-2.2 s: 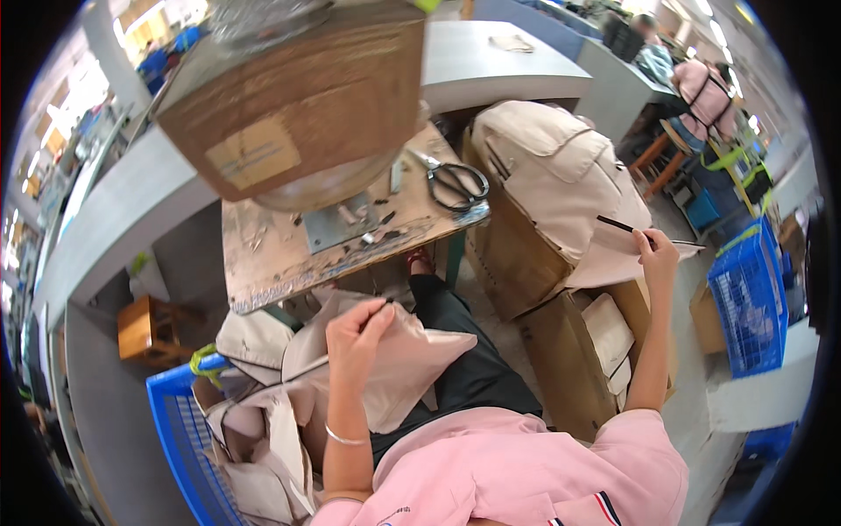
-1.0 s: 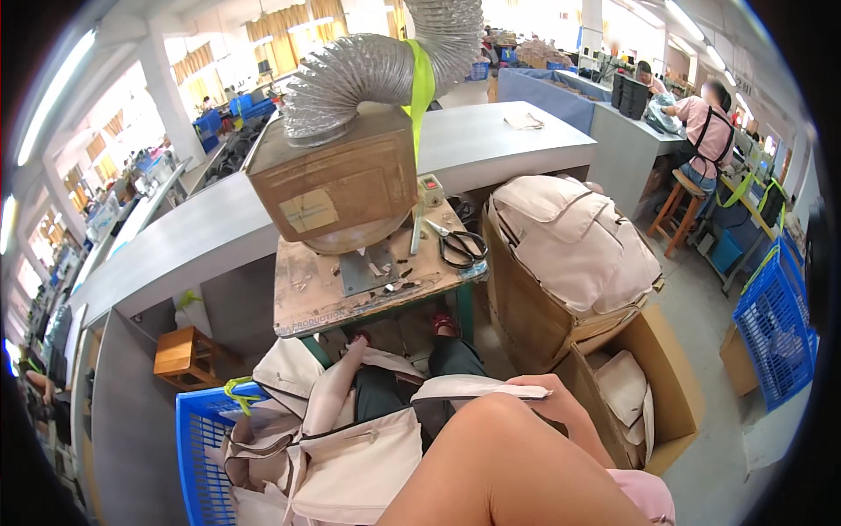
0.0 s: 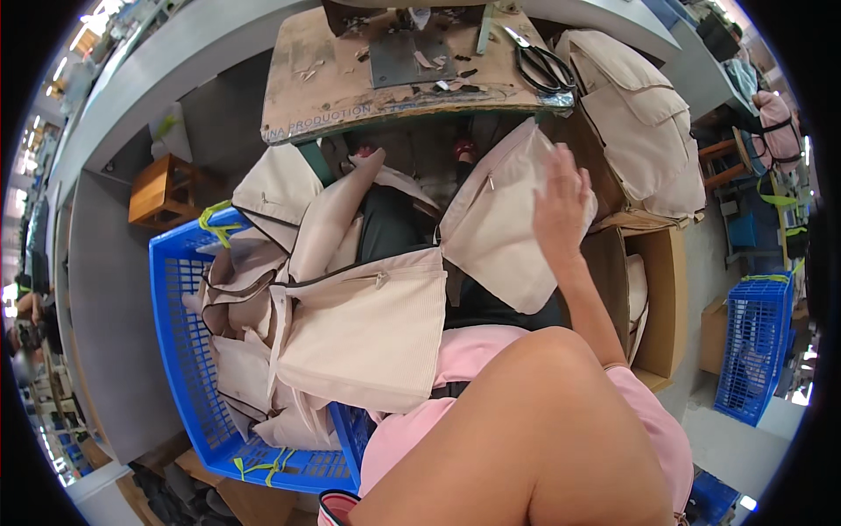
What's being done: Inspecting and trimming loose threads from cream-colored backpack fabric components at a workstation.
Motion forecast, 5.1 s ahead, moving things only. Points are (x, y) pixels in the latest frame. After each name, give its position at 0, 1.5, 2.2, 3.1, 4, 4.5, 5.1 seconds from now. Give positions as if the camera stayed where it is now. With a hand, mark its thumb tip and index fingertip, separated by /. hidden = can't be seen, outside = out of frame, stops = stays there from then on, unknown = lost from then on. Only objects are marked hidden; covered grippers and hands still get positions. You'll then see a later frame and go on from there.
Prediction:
cream fabric panel with black trim: (506, 224) (513, 298) (543, 218) (526, 118) (557, 166) (679, 293) (650, 244)
cream fabric panel with black trim: (361, 331) (361, 331) (462, 254) (433, 189) (433, 197) (496, 192) (568, 157)
cream fabric panel with black trim: hidden hidden hidden hidden hidden (343, 301) (368, 259)
left hand: (647, 490)/(678, 469) (617, 301)/(621, 279) (494, 152)/(498, 157) (408, 61)/(408, 49) (428, 90)/(423, 96) (535, 115)/(520, 105) (431, 169)/(428, 163)
right hand: (539, 193)/(549, 157) (597, 263)/(587, 241) (503, 166)/(487, 125) (441, 56)/(434, 49) (567, 115)/(565, 110) (673, 180)/(675, 168) (472, 145)/(486, 142)

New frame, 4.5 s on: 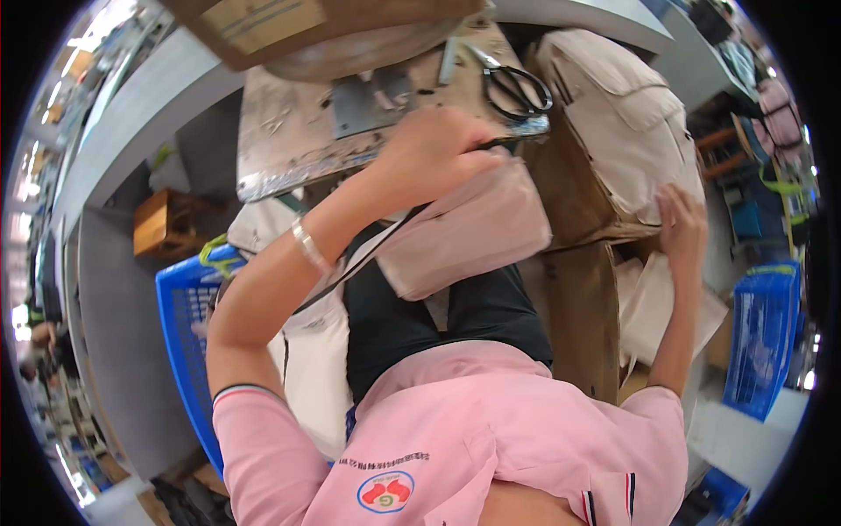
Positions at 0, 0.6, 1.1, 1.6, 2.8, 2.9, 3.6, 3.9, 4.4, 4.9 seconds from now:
cream fabric panel with black trim: (664, 316) (631, 271) (631, 271) (631, 271) hidden hidden hidden hidden hidden hidden
cream fabric panel with black trim: (467, 230) (539, 184) (491, 137) (487, 137) (637, 300) (631, 287) stops
cream fabric panel with black trim: (315, 362) (335, 323) (386, 220) (387, 193) (436, 235) (453, 238) (494, 124) (482, 132) (484, 135) (622, 173)
cream fabric panel with black trim: hidden hidden hidden hidden (305, 354) (305, 354) (378, 272) (350, 215) (349, 190) (343, 230)
left hand: (490, 163)/(475, 149) (389, 228)/(390, 217) (376, 138)/(373, 123) (364, 112)/(359, 89) (487, 151)/(447, 146) (520, 156)/(482, 149) (378, 167)/(379, 167) (356, 122)/(362, 118) (339, 95)/(334, 80) (370, 145)/(360, 148)
right hand: (657, 200)/(658, 188) (430, 197)/(444, 191) (444, 82)/(457, 77) (436, 72)/(437, 65) (630, 197)/(631, 174) (514, 237)/(499, 222) (446, 93)/(454, 90) (437, 71)/(438, 62) (446, 64)/(445, 52) (650, 140)/(656, 144)

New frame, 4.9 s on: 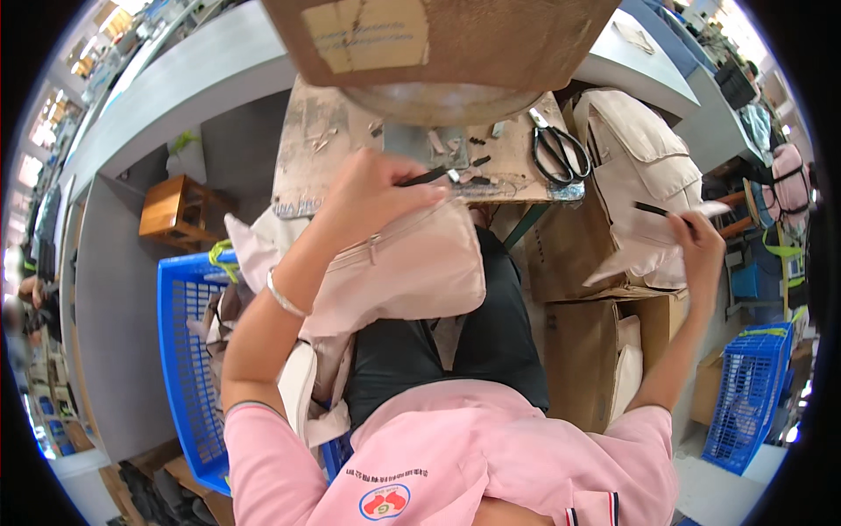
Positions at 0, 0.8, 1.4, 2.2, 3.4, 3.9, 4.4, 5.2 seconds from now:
cream fabric panel with black trim: (647, 247) (631, 366) (631, 366) (631, 366) (631, 366) hidden hidden hidden
cream fabric panel with black trim: (401, 270) (423, 305) (466, 285) (528, 195) (656, 261) (633, 351) stops
cream fabric panel with black trim: hidden (302, 328) (345, 424) (400, 267) (423, 289) (478, 328) (535, 293) (515, 197)
cream fabric panel with black trim: hidden hidden hidden hidden hidden (299, 321) (328, 309) (402, 252)
left hand: (437, 188)/(423, 186) (440, 270)/(420, 271) (369, 390)/(359, 386) (410, 168)/(409, 159) (423, 218)/(415, 209) (560, 286)/(553, 278) (412, 296)/(414, 267) (424, 147)/(432, 152)
right hand: (680, 223)/(685, 227) (426, 317)/(434, 310) (473, 306)/(484, 298) (552, 146)/(559, 136) (703, 256)/(709, 250) (476, 340)/(462, 319) (498, 255)/(506, 257) (529, 130)/(536, 132)

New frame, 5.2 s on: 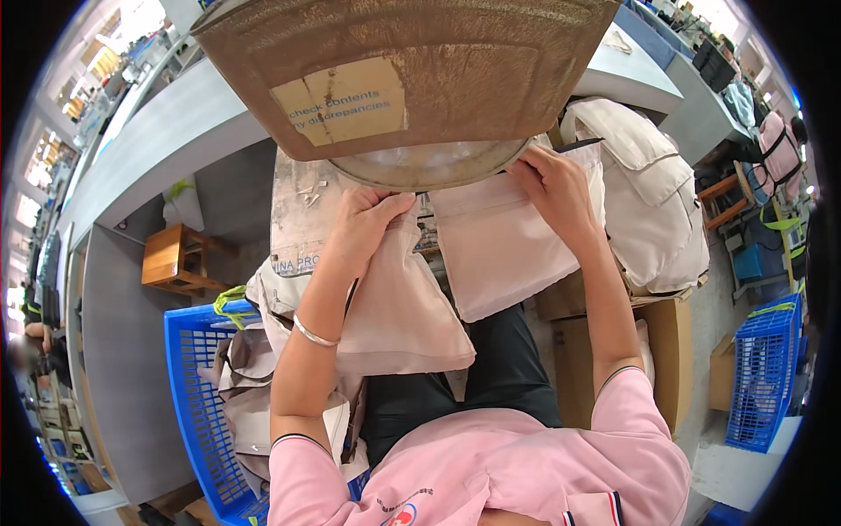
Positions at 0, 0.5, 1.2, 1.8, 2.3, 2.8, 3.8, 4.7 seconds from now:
cream fabric panel with black trim: (506, 239) (512, 239) (668, 330) hidden hidden hidden hidden hidden
cream fabric panel with black trim: (401, 305) (409, 294) (384, 354) (477, 374) (509, 396) (524, 312) (517, 247) (690, 335)
cream fabric panel with black trim: hidden hidden hidden hidden (351, 410) (384, 435) (401, 275) (418, 387)
left hand: (410, 196)/(418, 199) (407, 183)/(408, 173) (493, 277)/(491, 265) (473, 377)/(453, 332) (462, 402)/(464, 381) (444, 301)/(438, 283) (410, 183)/(401, 162) (463, 307)/(463, 295)
right hand: (513, 165)/(521, 165) (519, 155)/(525, 151) (708, 280)/(716, 272) (448, 364)/(438, 349) (549, 356)/(550, 358) (564, 247)/(566, 242) (509, 156)/(508, 159) (714, 290)/(718, 279)

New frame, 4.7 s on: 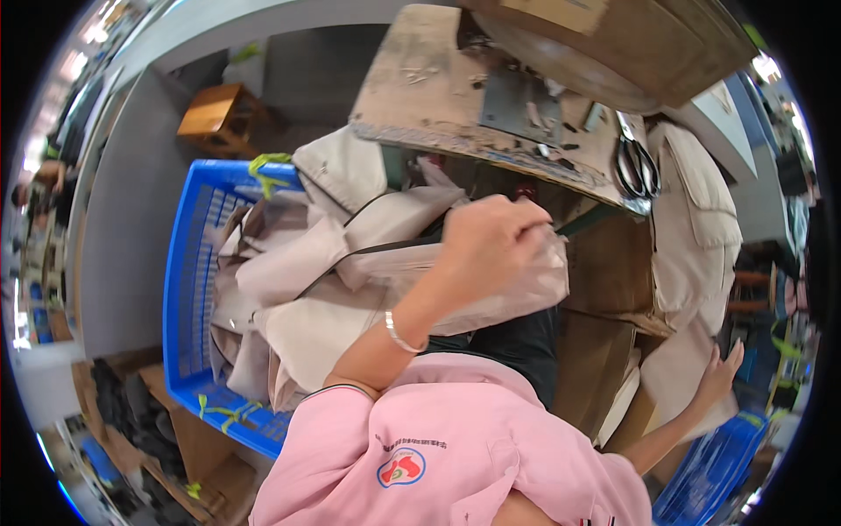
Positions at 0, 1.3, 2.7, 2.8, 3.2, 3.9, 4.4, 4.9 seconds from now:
cream fabric panel with black trim: (683, 375) hidden (646, 358) (646, 358) (646, 358) hidden hidden hidden
cream fabric panel with black trim: (486, 283) (602, 300) (563, 225) (577, 214) (652, 279) (629, 392) stops
cream fabric panel with black trim: (315, 339) (478, 329) (441, 220) (440, 215) (440, 251) (547, 311) (532, 284) (583, 306)
cream fabric panel with black trim: hidden hidden hidden hidden hidden (332, 232) (359, 253) (376, 273)
left hand: (534, 231)/(537, 221) (572, 285)/(581, 266) (494, 97)/(502, 95) (484, 85)/(492, 86) (477, 171)/(464, 176) (570, 281)/(561, 272) (430, 284)/(445, 246) (457, 381)/(437, 324)
right hand: (722, 342)/(729, 335) (665, 270)/(661, 269) (600, 116)/(598, 111) (622, 115)/(619, 114) (694, 267)/(694, 272) (448, 269)/(436, 245) (520, 292)/(521, 284) (590, 335)/(596, 329)

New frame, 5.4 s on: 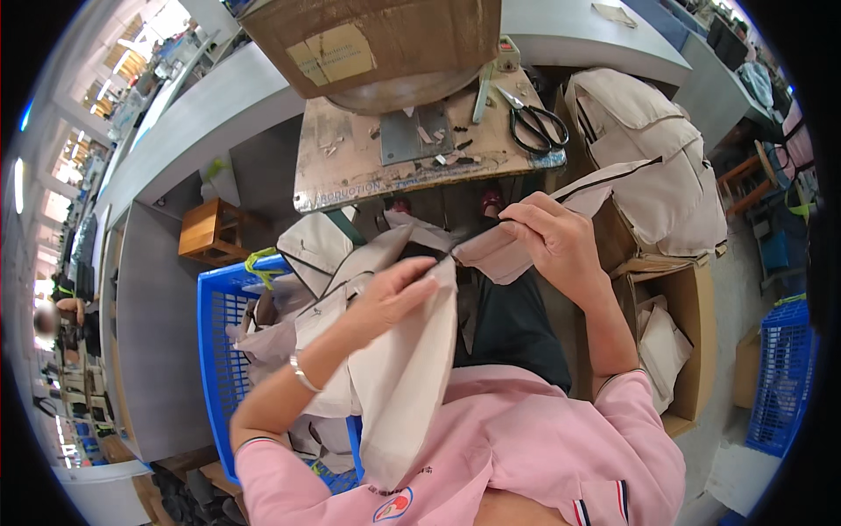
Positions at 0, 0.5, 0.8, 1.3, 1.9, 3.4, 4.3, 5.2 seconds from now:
cream fabric panel with black trim: (526, 237) (487, 155) (484, 160) (502, 154) (688, 285) hidden (637, 266) hidden
cream fabric panel with black trim: (407, 375) (384, 252) (389, 231) (379, 223) (396, 286) (531, 221) (479, 153) (486, 146)
cream fabric panel with black trim: hidden hidden hidden hidden hidden (389, 308) (352, 243) (344, 229)
left hand: (434, 285)/(436, 269) (402, 163)/(404, 157) (403, 143)/(406, 136) (372, 137)/(374, 133) (435, 176)/(406, 182) (453, 216)/(462, 223) (404, 137)/(400, 133) (368, 115)/(368, 112)
right hand: (513, 225)/(511, 216) (479, 132)/(480, 127) (476, 120)/(474, 110) (511, 102)/(511, 98) (712, 215)/(716, 200) (514, 184)/(527, 172) (471, 127)/(469, 117) (507, 116)/(511, 107)

